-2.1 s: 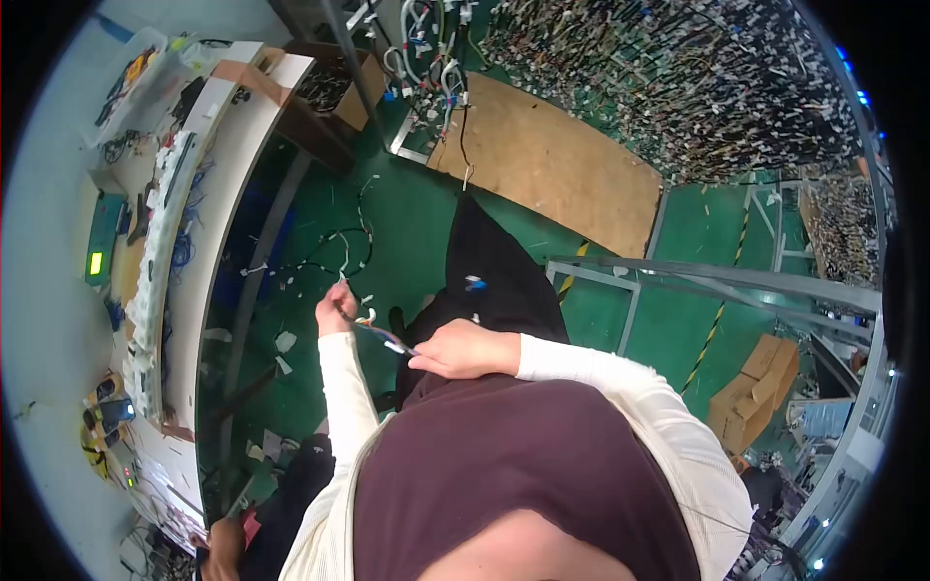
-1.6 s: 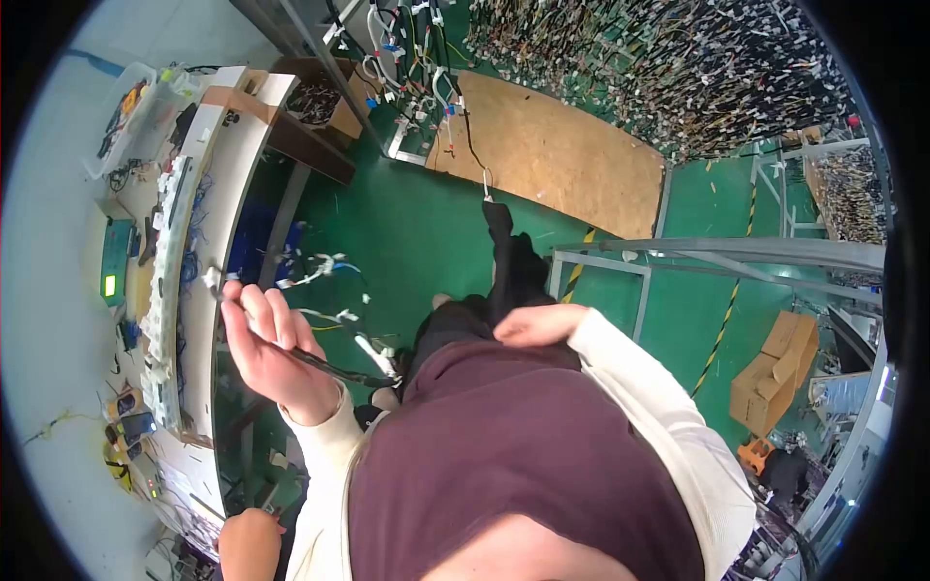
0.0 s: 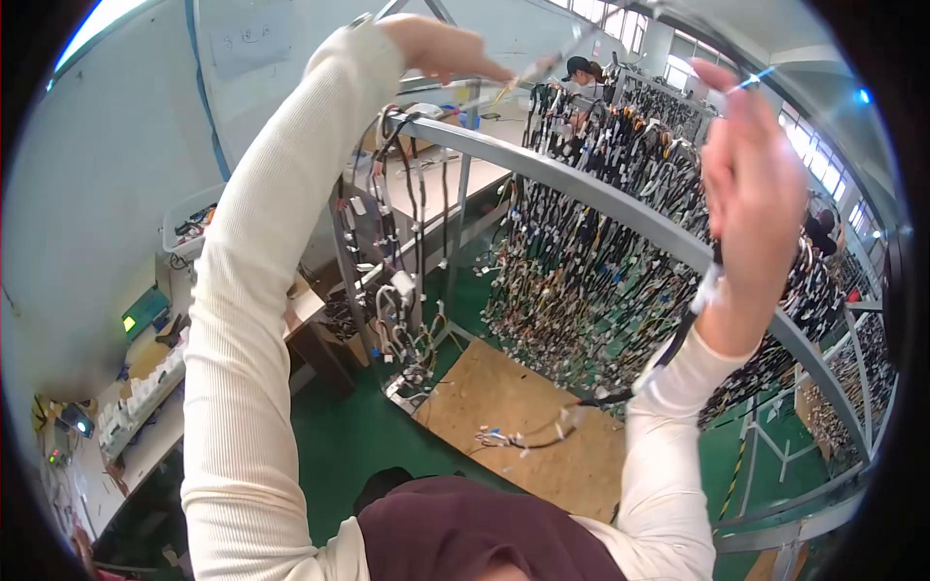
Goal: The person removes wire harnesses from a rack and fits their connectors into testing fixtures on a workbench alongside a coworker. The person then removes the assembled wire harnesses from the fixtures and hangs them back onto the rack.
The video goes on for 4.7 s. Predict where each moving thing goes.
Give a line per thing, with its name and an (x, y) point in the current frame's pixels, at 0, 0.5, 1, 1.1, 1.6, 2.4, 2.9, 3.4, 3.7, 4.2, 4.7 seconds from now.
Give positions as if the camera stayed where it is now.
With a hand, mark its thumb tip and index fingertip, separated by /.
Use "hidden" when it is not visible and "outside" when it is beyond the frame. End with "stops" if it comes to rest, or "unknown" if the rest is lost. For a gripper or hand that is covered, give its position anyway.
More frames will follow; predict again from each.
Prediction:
black wire harness with white connectors: (708, 283) (468, 243) (254, 233) (254, 233) (254, 233) (254, 233) (254, 233) hidden hidden hidden hidden
black wire harness with white sleeves and red tape: hidden hidden hidden hidden hidden hidden (112, 445) (112, 445) (112, 445) (114, 409) (104, 394)
left hand: (506, 78)/(469, 70) (220, 319)/(222, 311) (219, 397)/(224, 394) (218, 378)/(224, 373) (244, 328)/(249, 326) (264, 305)/(267, 296) (276, 312)/(268, 304) (159, 368)/(157, 362) (171, 452)/(163, 467) (148, 400)/(144, 399) (151, 432)/(156, 435)
right hand: (737, 83)/(692, 70) (434, 68)/(432, 54) (187, 119)/(201, 111) (222, 143)/(220, 136) (350, 191)/(353, 178) (366, 191)/(378, 181) (411, 377)/(409, 369) (229, 346)/(231, 354) (162, 363)/(162, 369) (164, 424)/(158, 422) (186, 445)/(193, 453)

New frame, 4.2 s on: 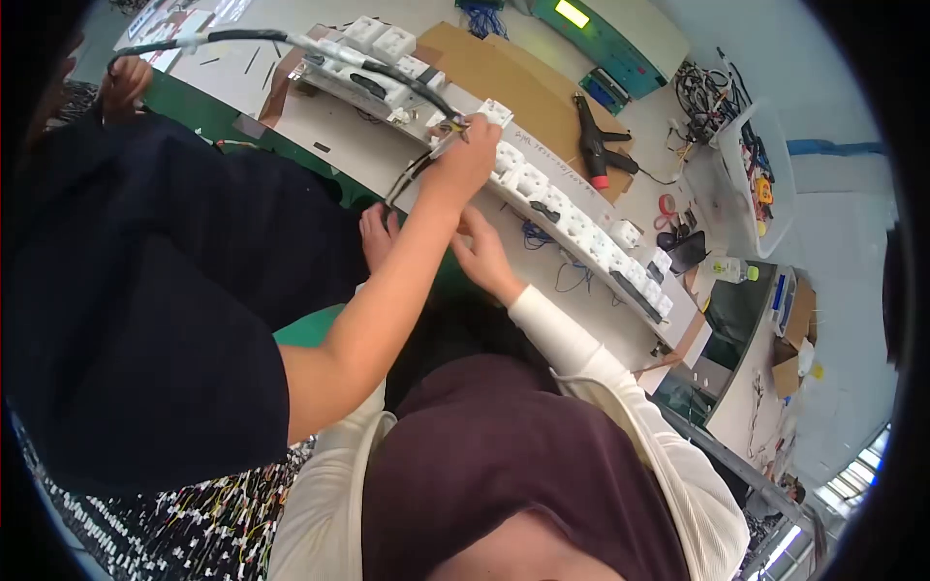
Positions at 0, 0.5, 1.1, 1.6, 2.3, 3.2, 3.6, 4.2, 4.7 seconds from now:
black wire harness with white sleeves and red tape: (414, 90) (444, 90) (704, 126) (665, 146) (644, 113) (672, 84) (687, 94) (605, 133) (546, 133)
left hand: (475, 145)/(471, 133) (425, 236)/(428, 258) (614, 272)/(618, 240) (584, 236)/(594, 223) (592, 167)/(600, 167) (586, 208)/(591, 222) (634, 205)/(636, 201) (593, 149)/(586, 132) (522, 194)/(528, 180)
right hand: (454, 231)/(448, 209) (441, 316)/(434, 330) (708, 120)/(675, 177) (706, 249)/(653, 180) (651, 197)/(660, 124) (710, 205)/(651, 126) (657, 209)/(637, 177) (650, 126)/(642, 116) (562, 168)/(554, 170)

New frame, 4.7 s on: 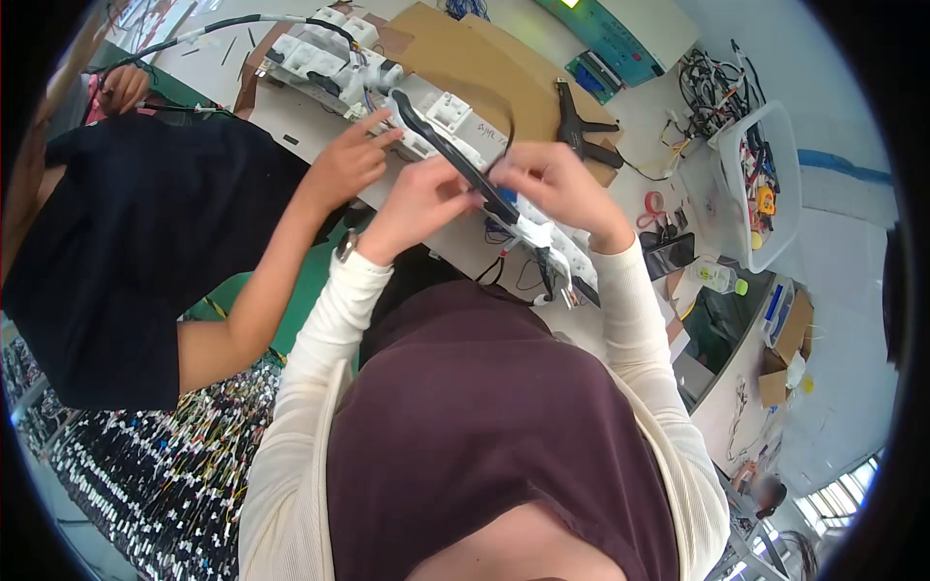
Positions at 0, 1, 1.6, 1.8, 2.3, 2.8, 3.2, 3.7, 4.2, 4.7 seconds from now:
black wire harness with white sleeves and red tape: (458, 157) (490, 102) (494, 102) (485, 101) (565, 95) (582, 145) (531, 126) (540, 128) (505, 122) (498, 107)
left hand: (466, 200)/(473, 186) (419, 151)/(407, 149) (426, 148)/(398, 158) (438, 184)/(434, 187) (483, 265)/(486, 268) (475, 255)/(468, 259) (392, 280)/(389, 272) (390, 266)/(396, 261) (412, 231)/(415, 234) (421, 195)/(423, 200)
right hand: (501, 180)/(493, 180) (452, 143)/(456, 136) (435, 134)/(434, 123) (448, 122)/(452, 123) (460, 127)/(480, 109) (542, 253)/(536, 242) (480, 196)/(480, 187) (485, 193)/(487, 186) (476, 198)/(487, 186) (471, 233)/(492, 182)

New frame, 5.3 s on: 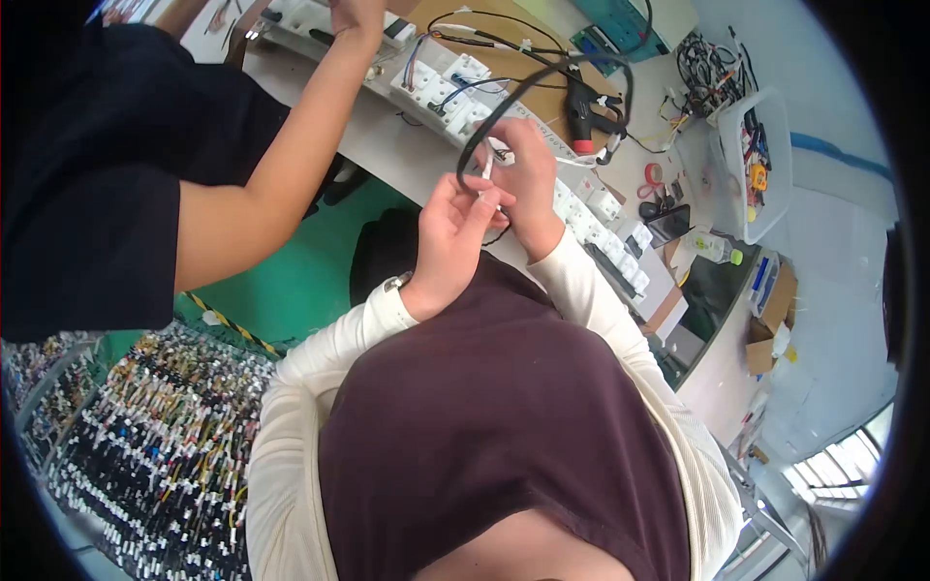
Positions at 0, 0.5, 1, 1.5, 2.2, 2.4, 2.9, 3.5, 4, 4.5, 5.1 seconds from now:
black wire harness with white sleeves and red tape: (530, 87) (523, 106) (513, 119) (513, 141) (506, 109) (498, 101) (519, 139) (521, 140) (517, 131) (532, 129) (539, 128)
left hand: (490, 193)/(490, 185) (495, 249)/(481, 246) (421, 288)/(423, 274) (477, 285)/(472, 284) (446, 160)/(469, 134) (447, 158)/(467, 129) (541, 241)/(541, 223) (548, 269)/(545, 255) (541, 224)/(542, 220) (556, 215)/(568, 208) (563, 212)/(579, 208)
right hand: (473, 144)/(487, 132) (473, 133)/(460, 107) (469, 149)/(456, 132) (473, 143)/(491, 107) (485, 121)/(498, 109) (501, 125)/(504, 123) (551, 292)/(544, 278) (566, 277)/(570, 253) (569, 247)/(577, 244) (573, 235)/(583, 234) (573, 229)/(585, 226)

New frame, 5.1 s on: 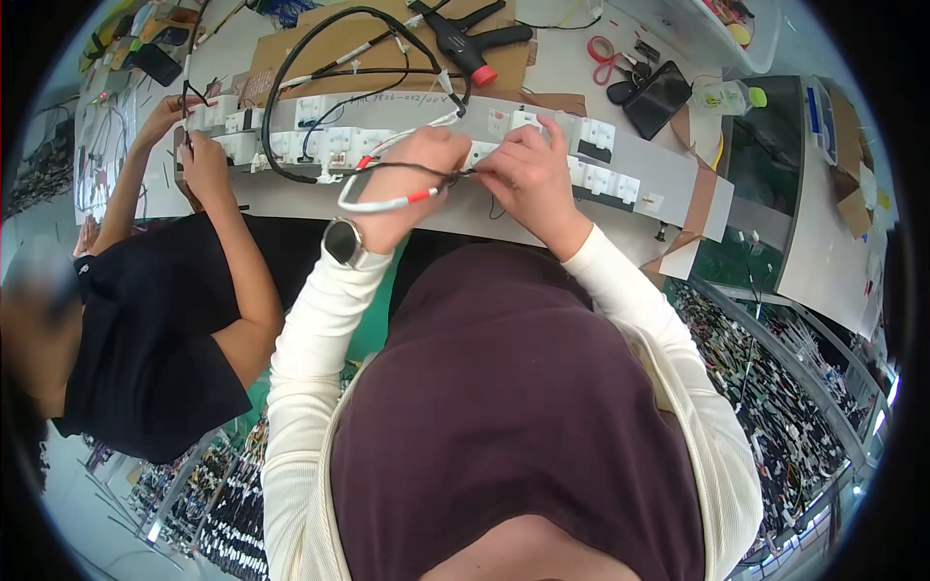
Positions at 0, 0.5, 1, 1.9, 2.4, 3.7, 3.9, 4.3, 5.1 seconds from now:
black wire harness with white sleeves and red tape: (356, 123) (354, 124) (351, 130) (379, 127) (393, 114) (397, 94) stops
left hand: (440, 176)/(452, 162) (437, 169)/(443, 156) (441, 185)/(420, 188) (490, 103)/(526, 124) (529, 275)/(540, 261) (535, 159)/(535, 149) (525, 124)/(522, 120) (525, 114)/(520, 110) (513, 128)/(528, 116)
right hand: (483, 178)/(488, 170) (489, 178)/(494, 168) (495, 185)/(502, 153) (531, 235)/(523, 237) (579, 200)/(562, 208) (556, 166)/(559, 156) (567, 131)/(570, 119) (562, 131)/(566, 120) (544, 134)/(551, 124)

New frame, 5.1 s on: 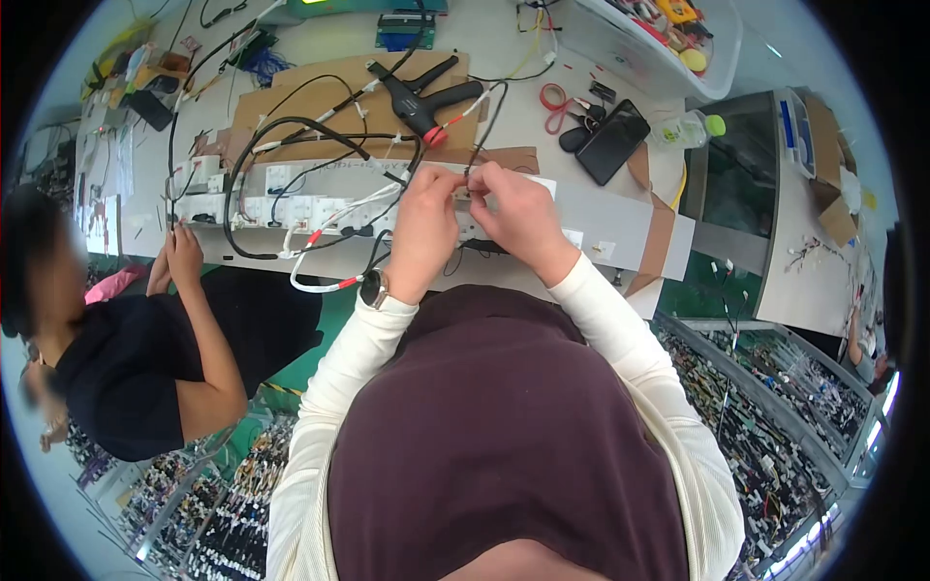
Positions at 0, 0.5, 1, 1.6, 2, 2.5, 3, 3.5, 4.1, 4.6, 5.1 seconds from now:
black wire harness with white sleeves and red tape: (341, 171) (320, 179) (322, 171) (325, 172) (320, 159) (325, 151) (324, 138) (312, 143) (300, 158) (302, 172) (313, 175)
left hand: (448, 196)/(462, 183) (440, 202)/(459, 183) (451, 212)/(461, 181) (409, 320)/(419, 308) (373, 340)/(377, 326) (374, 356)/(375, 340) (342, 368)/(338, 356) (370, 360)/(362, 346) (372, 352)/(363, 337) (336, 281)/(321, 261) (401, 308)/(376, 272)
right hand: (478, 199)/(481, 190) (468, 203)/(474, 197) (477, 196)/(491, 183) (468, 202)/(467, 188) (462, 205)/(464, 193) (462, 204)/(472, 190) (471, 184)/(482, 175) (453, 202)/(469, 187) stops

